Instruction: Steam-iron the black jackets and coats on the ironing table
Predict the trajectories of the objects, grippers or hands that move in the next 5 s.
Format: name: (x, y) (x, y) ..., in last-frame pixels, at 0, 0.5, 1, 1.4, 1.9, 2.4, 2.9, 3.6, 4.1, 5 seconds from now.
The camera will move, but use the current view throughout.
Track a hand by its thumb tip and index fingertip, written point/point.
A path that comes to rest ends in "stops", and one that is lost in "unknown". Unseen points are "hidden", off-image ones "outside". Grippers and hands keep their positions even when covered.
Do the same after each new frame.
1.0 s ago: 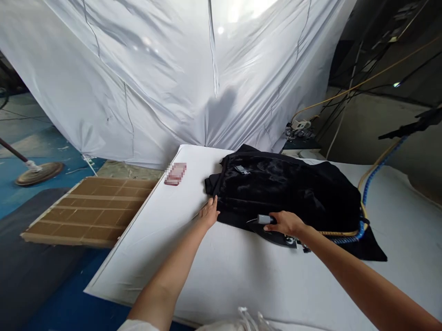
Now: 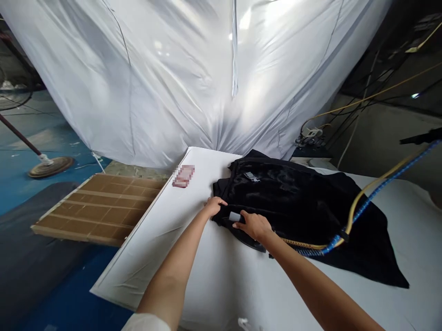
steam iron with grey handle: (249, 234) (241, 230) (234, 223) (239, 226) (261, 240) (262, 241) (252, 233) (236, 222) (251, 229) (242, 231)
left hand: (218, 207)/(225, 204) (211, 199)/(218, 196) (190, 213)/(194, 207) (191, 216)/(195, 209) (201, 219)/(206, 213) (222, 212)/(227, 210) (218, 212)/(227, 203) (203, 205)/(209, 193) (206, 210)/(213, 200) (208, 208)/(212, 200)
right hand: (234, 224)/(241, 218) (228, 219)/(237, 215) (221, 211)/(231, 209) (226, 215)/(234, 213) (246, 221)/(255, 221) (249, 229)/(255, 223) (239, 223)/(246, 218) (223, 212)/(231, 209) (235, 215)/(244, 214) (227, 221)/(236, 218)

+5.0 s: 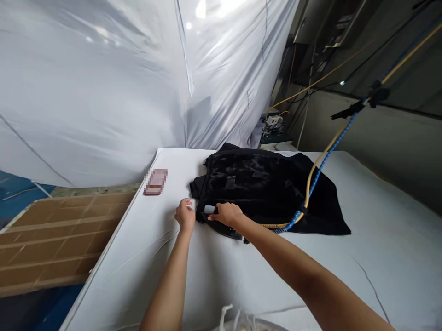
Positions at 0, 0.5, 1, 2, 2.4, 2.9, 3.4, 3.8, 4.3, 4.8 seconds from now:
steam iron with grey handle: (224, 224) (289, 234) (351, 251) (390, 253) (411, 255) outside (428, 255) (414, 243) (426, 245) (418, 245)
black fleece-lined jacket: (266, 188) (266, 188) (266, 188) (266, 188) (266, 188) (266, 188) (277, 196) stops
left hand: (188, 209)/(191, 200) (220, 212)/(227, 209) (255, 225)/(259, 223) (279, 236)/(281, 229) (281, 233)/(288, 229) (290, 240)/(297, 241) (296, 213)/(297, 210) (293, 208)/(298, 205) (295, 219)/(288, 212) (293, 213)/(291, 212)
right hand: (208, 218)/(217, 213) (261, 219)/(267, 216) (307, 222)/(316, 227) (336, 223)/(344, 229) (354, 222)/(360, 229) (380, 240)/(379, 238) (351, 240)/(345, 232) (343, 220)/(346, 223) (356, 227)/(354, 225) (343, 224)/(341, 222)

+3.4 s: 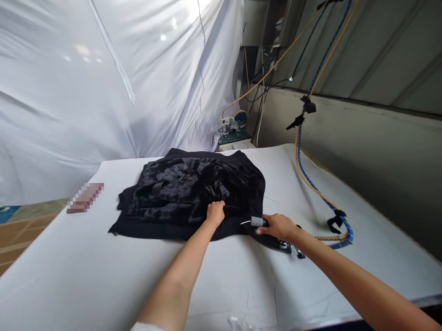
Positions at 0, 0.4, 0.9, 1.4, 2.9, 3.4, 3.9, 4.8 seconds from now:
steam iron with grey handle: (272, 236) (276, 228) (279, 227) (272, 228) (291, 212) stops
black fleece-lined jacket: (196, 194) (194, 195) (194, 195) (192, 196) (176, 199) (189, 197) (200, 191) (197, 191)
right hand: (257, 229)/(262, 221) (258, 210)/(267, 212) (264, 215)/(270, 213) (255, 214)/(261, 212) (211, 170)/(222, 161) (215, 167)/(218, 161) unknown

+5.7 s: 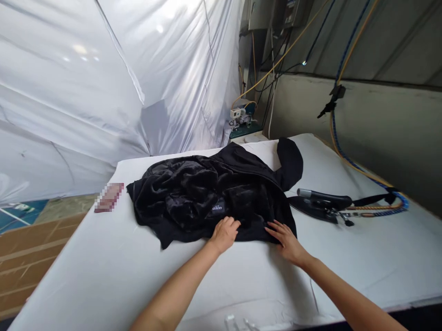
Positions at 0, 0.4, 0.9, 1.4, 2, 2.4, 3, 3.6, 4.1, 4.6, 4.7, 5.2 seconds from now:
steam iron with grey handle: (320, 205) (320, 205) (320, 205) (320, 205) (320, 205) (320, 205) (320, 205) (323, 212) (318, 232) (292, 227) (291, 227) (289, 232)
black fleece-lined jacket: (215, 197) (218, 197) (225, 201) (222, 197) (214, 200) (209, 201) (219, 201) (219, 201) (219, 201) (224, 200) (227, 198) (221, 198)
left hand: (238, 234)/(240, 223) (253, 235)/(260, 227) (271, 239)/(273, 235) (264, 225)/(266, 213) (246, 241)/(258, 235) (269, 238)/(274, 231) (273, 239)/(262, 219) (274, 239)/(262, 219) (265, 231)/(261, 217) (184, 238)/(181, 235) (175, 236)/(167, 235) (171, 232)/(177, 220)
right hand: (281, 240)/(267, 229) (281, 207)/(285, 205) (277, 228)/(272, 220) (268, 218)/(266, 206) (293, 237)/(278, 227) (286, 235)/(284, 223) (285, 238)/(294, 225) (306, 202)/(311, 200) (307, 224)/(315, 223) (274, 221)/(284, 219) (275, 221)/(283, 218) (276, 229)/(279, 219)

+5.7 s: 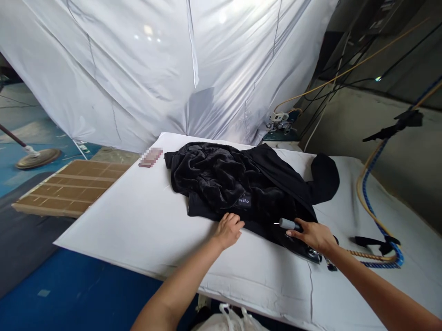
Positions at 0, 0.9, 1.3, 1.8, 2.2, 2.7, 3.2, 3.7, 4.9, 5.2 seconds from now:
steam iron with grey handle: (301, 241) (297, 242) (277, 234) (263, 229) (250, 225) (230, 215) (219, 212) (213, 210) (195, 203) (200, 212)
black fleece-lined jacket: (245, 188) (260, 194) (260, 194) (260, 194) (260, 194) (239, 182) (230, 176) (224, 172) (227, 179) (227, 179)
left hand: (239, 227)/(243, 226) (248, 232)/(240, 216) (232, 225)/(227, 218) (223, 216)/(217, 211) (208, 213)/(204, 204) (201, 207)/(193, 193) (193, 177)/(186, 168) (190, 195)/(190, 184) (155, 186)/(154, 180) (163, 188)/(162, 182)
right hand: (287, 228)/(294, 224) (280, 233)/(286, 228) (260, 226)/(266, 220) (247, 219)/(252, 212) (233, 214)/(240, 210) (215, 204)/(225, 202) (209, 200)/(221, 200) (204, 199)/(215, 199) (184, 193)/(197, 193) (188, 203)/(201, 202)

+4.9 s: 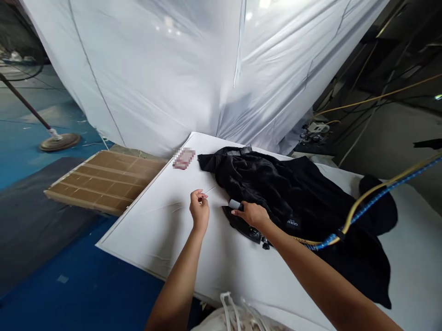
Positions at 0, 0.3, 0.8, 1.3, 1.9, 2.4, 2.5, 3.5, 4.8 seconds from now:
steam iron with grey handle: (245, 223) (252, 234) (286, 253) (290, 254) (273, 242) (249, 229) (248, 230) (352, 302) (274, 241)
left hand: (203, 199)/(202, 191) (210, 201)/(210, 194) (219, 209)/(221, 204) (232, 209)/(236, 209) (228, 211)/(230, 204) (217, 204)/(221, 198) (216, 204)/(221, 199) (246, 212)/(242, 202) (226, 210)/(226, 199)
right hand: (232, 210)/(242, 209) (238, 222)/(248, 220) (272, 232)/(282, 235) (276, 236)/(284, 235) (258, 228)/(266, 225) (236, 218)/(244, 215) (236, 219)/(244, 217) (330, 272)/(336, 273) (258, 233)/(264, 228)

